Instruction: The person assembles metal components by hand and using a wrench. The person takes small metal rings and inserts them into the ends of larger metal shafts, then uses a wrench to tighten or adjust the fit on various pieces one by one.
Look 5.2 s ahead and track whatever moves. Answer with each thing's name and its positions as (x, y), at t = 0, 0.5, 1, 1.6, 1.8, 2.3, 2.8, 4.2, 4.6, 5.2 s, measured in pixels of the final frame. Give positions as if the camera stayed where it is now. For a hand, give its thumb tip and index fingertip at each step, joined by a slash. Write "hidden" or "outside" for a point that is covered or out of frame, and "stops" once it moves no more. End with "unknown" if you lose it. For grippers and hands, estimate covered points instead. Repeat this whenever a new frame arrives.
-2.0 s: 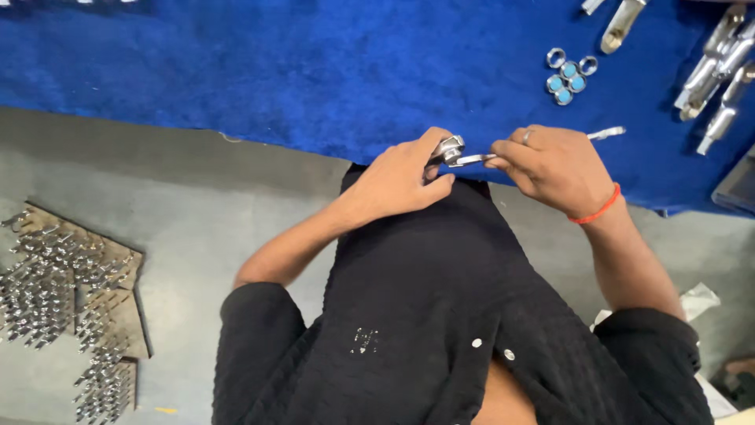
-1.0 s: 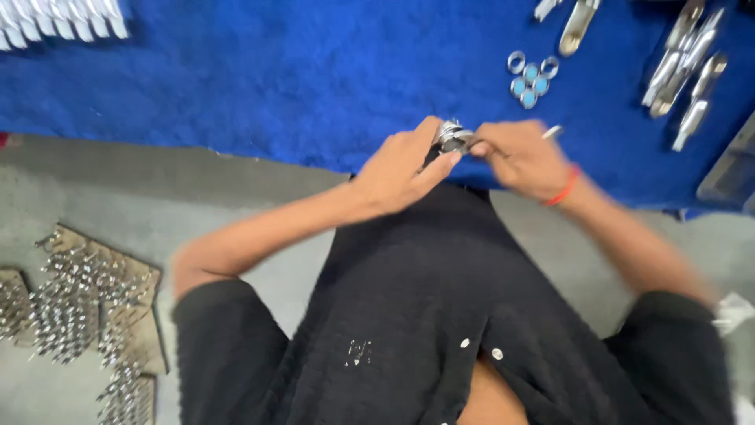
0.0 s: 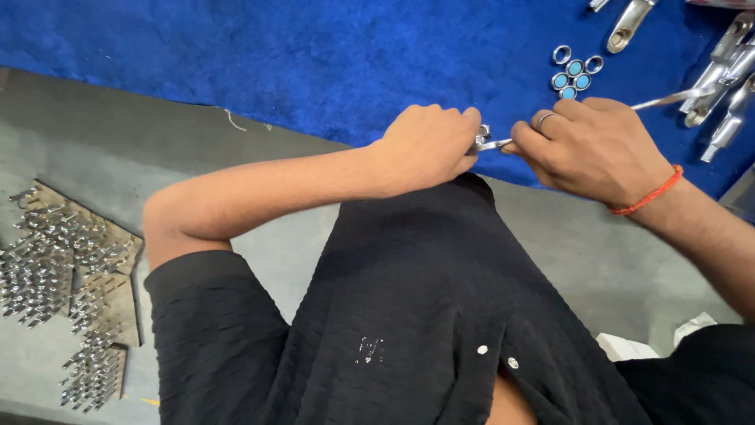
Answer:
double open-ended steel wrench: (584, 122) (551, 125) (441, 144) (465, 120) (464, 116) (448, 101) (434, 111) (498, 106) stops
chrome faucet spout shaft: (472, 135) (452, 147) (392, 119) (217, 48) (148, 5) outside outside stops
chrome faucet spout shaft: (629, 21) (629, 21) (629, 21) (629, 21) (629, 21) (629, 21) (629, 21) outside outside (432, 130)
left hand: (473, 155)/(459, 135) (459, 168)/(438, 146) (431, 114)/(414, 112) (272, 35)/(237, 7) outside outside (465, 139)/(478, 127) outside outside (456, 149)/(440, 129)
right hand: (509, 149)/(537, 138) (486, 152)/(514, 149) (444, 126)/(432, 141) (435, 117)/(443, 102) (436, 118)/(445, 103) (429, 99)/(434, 85) (605, 73)/(622, 62) (655, 18)/(667, 5) (637, 59)/(650, 30) (467, 156)/(483, 113)

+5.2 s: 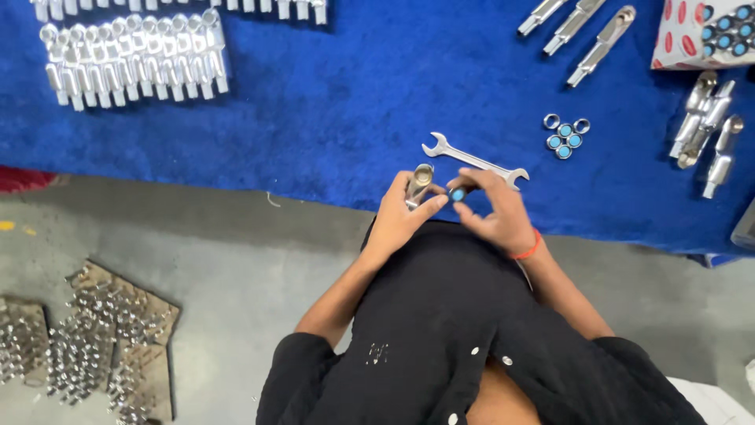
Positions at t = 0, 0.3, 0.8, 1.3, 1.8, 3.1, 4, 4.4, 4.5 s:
chrome faucet spout shaft: (418, 187) (434, 193) (456, 201) (463, 208) (454, 209) (483, 201) (446, 178) (431, 185) (426, 168)
metal ring with blue insert: (458, 194) (460, 195) (473, 184) (474, 179) (467, 177) (468, 169) hidden hidden hidden
left hand: (446, 197)/(431, 183) (456, 194)/(444, 183) (449, 191)/(461, 165) (461, 206)/(462, 165) (455, 205)/(456, 168) (465, 179)/(473, 153) (445, 185)/(444, 154) (439, 205)/(422, 148) (427, 189)/(415, 138)
right hand: (457, 202)/(462, 167) (459, 214)/(467, 184) (475, 196)/(481, 179) (475, 189)/(485, 172) (469, 188)/(470, 177) (471, 149)/(469, 166) (447, 143)/(454, 156) (439, 148)/(446, 158) (436, 137)/(438, 156)

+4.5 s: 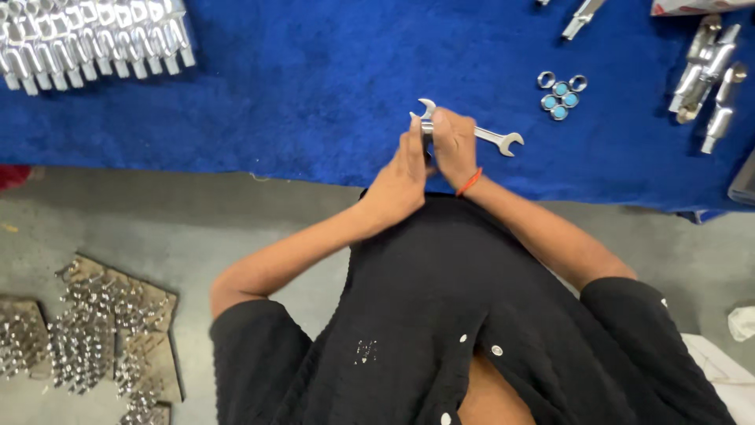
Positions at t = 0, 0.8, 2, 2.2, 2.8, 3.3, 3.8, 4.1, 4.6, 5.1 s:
double open-ended steel wrench: (470, 130) (493, 155) (507, 142) (462, 151) (557, 137) (548, 134) (475, 149) (584, 143) (595, 123) (506, 149)
chrome faucet spout shaft: (426, 148) (413, 167) (449, 135) (450, 116) (447, 152) (451, 156) (436, 117) (476, 141) (478, 150) (459, 144)
metal ring with blue insert: hidden (429, 156) (460, 135) (460, 110) (458, 158) (463, 162) (448, 111) (488, 148) (486, 155) (472, 142)
left hand: (425, 168)/(413, 114) (426, 178)/(422, 150) (456, 154)/(446, 141) (464, 122)/(452, 105) (459, 173)/(431, 152) (455, 177)/(433, 155) (467, 137)/(439, 122) (496, 169)/(463, 143) (481, 175)/(459, 153) (469, 160)/(448, 147)
right hand: (434, 112)/(436, 132) (481, 156)/(480, 150) (486, 147)/(484, 151) (469, 140)/(451, 152) (497, 160)/(502, 148) (488, 162)/(503, 155) (470, 137)/(466, 145) (524, 158)/(532, 148) (514, 161)/(542, 153) (479, 148)/(479, 149)

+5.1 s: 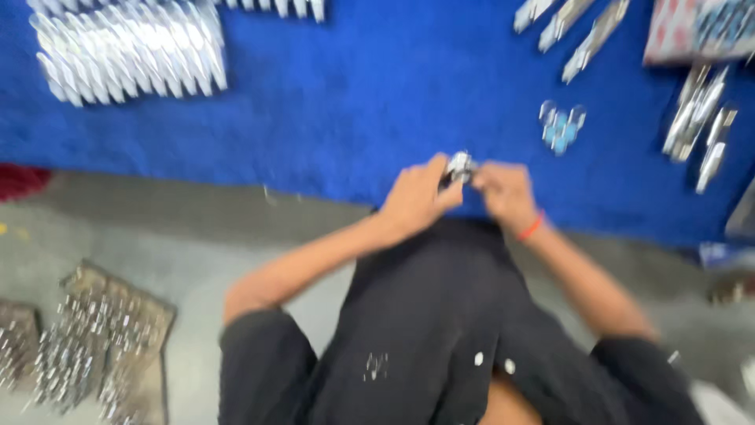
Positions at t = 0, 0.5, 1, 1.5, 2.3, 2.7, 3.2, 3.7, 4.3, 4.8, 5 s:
double open-ended steel wrench: (495, 182) (461, 177) (469, 165) (474, 165) (474, 149) stops
chrome faucet spout shaft: (453, 172) (428, 154) (260, 111) (207, 66) (267, 32) stops
chrome faucet spout shaft: (596, 39) (596, 39) (596, 39) (596, 39) (612, 62) (455, 163) (434, 175) (445, 160) (464, 176) (487, 167) (487, 180)
metal ring with blue insert: hidden hidden hidden hidden hidden hidden hidden (474, 171) (478, 158) (487, 156) (486, 156)
left hand: (462, 188)/(443, 175) (449, 158)/(432, 133) (292, 120)/(272, 101) (243, 69)/(230, 54) (510, 151)/(514, 133) (454, 156)/(458, 154) (447, 169)/(447, 169) (469, 165)/(471, 166) (456, 162)/(471, 175) (473, 169)/(474, 174) (473, 166)/(482, 175)
right hand: (471, 179)/(471, 179) (458, 159)/(451, 173) (453, 162)/(461, 158) (454, 160)/(465, 157) (574, 97)/(593, 66) (699, 9)/(714, 6) unknown

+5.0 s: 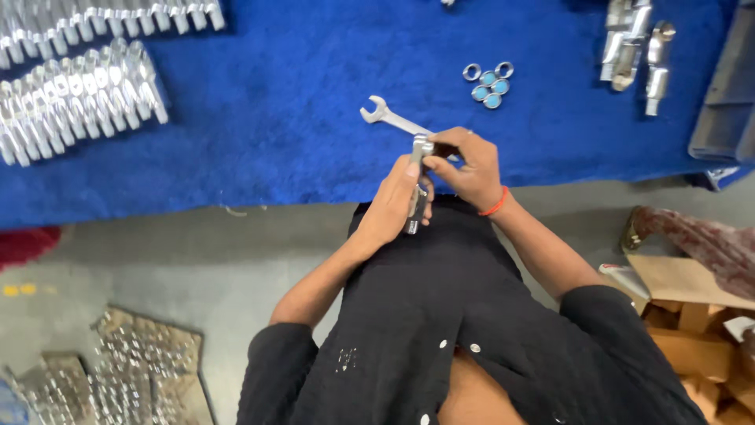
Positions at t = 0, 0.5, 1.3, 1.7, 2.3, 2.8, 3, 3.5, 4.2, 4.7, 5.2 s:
double open-ended steel wrench: (410, 128) (410, 128) (410, 128) (410, 128) (410, 128) (448, 110) (460, 99) (480, 143) (487, 131) (480, 121) (447, 138)
chrome faucet spout shaft: (418, 184) (441, 181) (503, 189) (490, 196) (481, 143) (395, 157) (400, 152) (404, 142) (402, 150) (407, 150) (390, 111)
metal ring with blue insert: (428, 148) (456, 149) (522, 163) (530, 171) (472, 134) (395, 128) (405, 121) (416, 123) (414, 117) (425, 139) (400, 97)
left hand: (412, 166)/(429, 167) (429, 156)/(446, 171) (494, 165)/(490, 176) (484, 162)/(485, 186) (471, 159)/(463, 138) (398, 142)/(410, 124) (402, 142)/(407, 119) (400, 138)/(421, 121) (403, 120)/(427, 125) (414, 144)/(423, 135) (390, 101)/(403, 98)
right hand: (426, 161)/(432, 141) (459, 163)/(461, 144) (523, 170)/(524, 154) (521, 187)/(526, 171) (479, 126)/(466, 145) (434, 119)/(431, 93) (451, 106)/(444, 92) (458, 134)/(467, 143) (460, 124)/(459, 128) (444, 143)/(451, 137) (426, 121)/(426, 136)

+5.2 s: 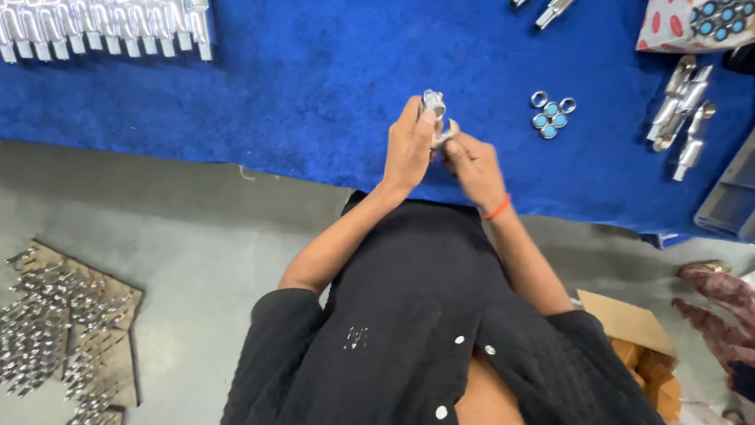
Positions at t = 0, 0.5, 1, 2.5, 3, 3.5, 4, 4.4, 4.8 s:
double open-ended steel wrench: (462, 163) (527, 174) (480, 150) (488, 153) (499, 150) (489, 159) (506, 171) (502, 170) (483, 171)
chrome faucet spout shaft: (431, 123) (425, 142) (421, 132) (420, 158) (433, 144) (456, 147) (423, 137) (435, 156) (437, 153)
metal ring with blue insert: (438, 110) (439, 115) (431, 116) (434, 129) (447, 117) (469, 121) (435, 126) (449, 151) (445, 148)
left hand: (429, 111)/(439, 111) (437, 152)/(438, 128) (436, 152)/(436, 125) (432, 135)/(432, 147) (451, 153)/(444, 132) (465, 157)/(460, 132) (431, 152)/(433, 121) (451, 173)/(455, 138) (448, 159)/(450, 134)
right hand: (451, 141)/(444, 154) (499, 166)/(488, 179) (478, 137)/(474, 150) (481, 134)/(474, 140) (496, 142)/(489, 158) (510, 149)/(506, 150) (498, 161)/(494, 177) (488, 168)/(491, 167) (469, 160)/(473, 172)

